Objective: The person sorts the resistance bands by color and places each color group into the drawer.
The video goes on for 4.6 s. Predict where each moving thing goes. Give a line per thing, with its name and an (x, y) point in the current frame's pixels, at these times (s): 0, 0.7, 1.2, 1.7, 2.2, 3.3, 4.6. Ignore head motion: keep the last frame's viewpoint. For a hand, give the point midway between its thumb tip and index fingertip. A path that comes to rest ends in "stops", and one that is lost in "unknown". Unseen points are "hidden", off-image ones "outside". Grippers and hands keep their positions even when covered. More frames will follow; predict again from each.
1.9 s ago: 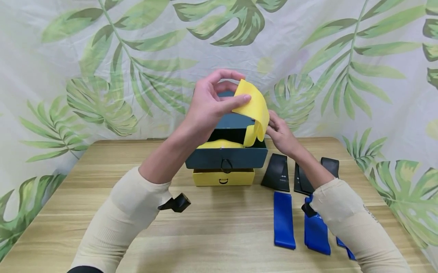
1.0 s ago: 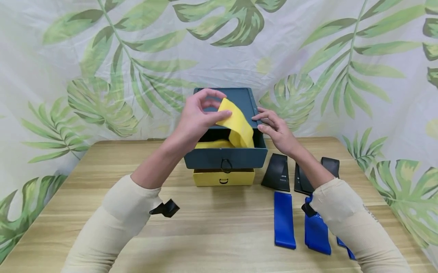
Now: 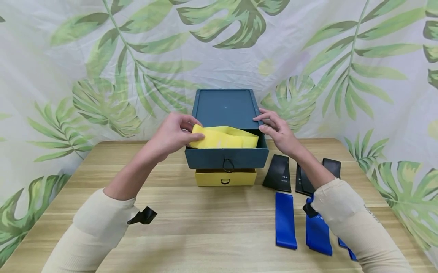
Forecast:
dark teal drawer with loop handle: (227, 156) (227, 156) (227, 156) (227, 156) (227, 156) (228, 155) (227, 140)
left hand: (197, 134) (205, 141) (197, 146) (198, 135) (195, 140) (221, 172) (214, 143)

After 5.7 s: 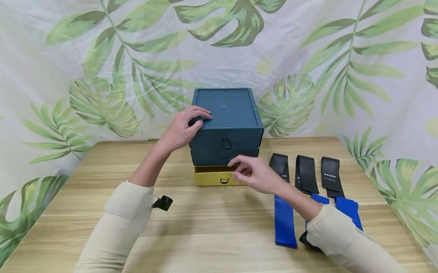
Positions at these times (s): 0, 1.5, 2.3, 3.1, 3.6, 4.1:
dark teal drawer with loop handle: (223, 158) (224, 158) (225, 172) stops
right hand: (224, 169) (216, 172) (218, 192) (254, 170) (274, 148) (273, 152)

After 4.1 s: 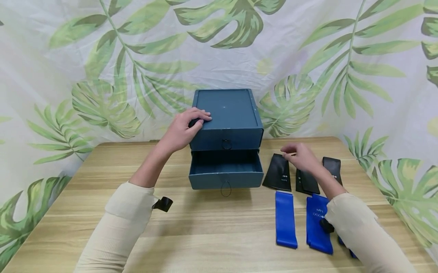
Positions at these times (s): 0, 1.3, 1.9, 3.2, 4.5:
black resistance band: (278, 173) (278, 167) (276, 152) (261, 135) (206, 133)
right hand: (274, 152) (272, 151) (275, 140) (277, 117) (217, 118)

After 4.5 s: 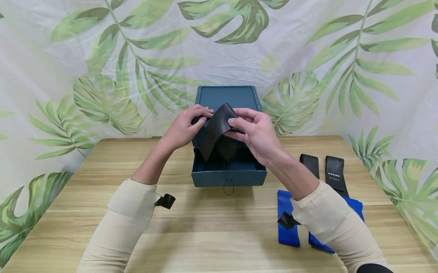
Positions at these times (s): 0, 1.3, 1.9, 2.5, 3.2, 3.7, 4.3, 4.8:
black resistance band: (216, 133) (208, 141) (208, 144) (214, 154) (229, 158) (232, 166) stops
right hand: (221, 115) (211, 130) (205, 135) (214, 147) (231, 156) (243, 163) (272, 141) (295, 148)

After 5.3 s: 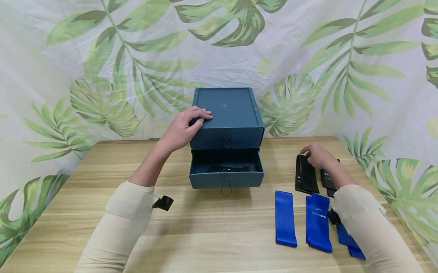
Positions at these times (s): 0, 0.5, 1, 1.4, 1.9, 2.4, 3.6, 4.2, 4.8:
black resistance band: (307, 174) (304, 172) (291, 162) (285, 155) (281, 150) (282, 143) (247, 144) (224, 138) (210, 142)
right hand: (297, 156) (293, 153) (284, 145) (281, 141) (280, 133) (284, 125) (251, 124) (220, 115) (207, 121)

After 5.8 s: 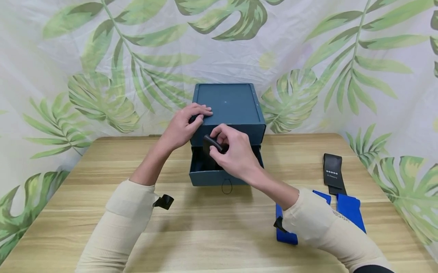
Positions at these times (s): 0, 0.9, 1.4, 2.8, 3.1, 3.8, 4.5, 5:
black resistance band: (209, 154) (221, 157) (225, 158) (236, 163) stops
right hand: (204, 142) (222, 149) (230, 151) (261, 142) (277, 136) (308, 144) (321, 154) (322, 156)

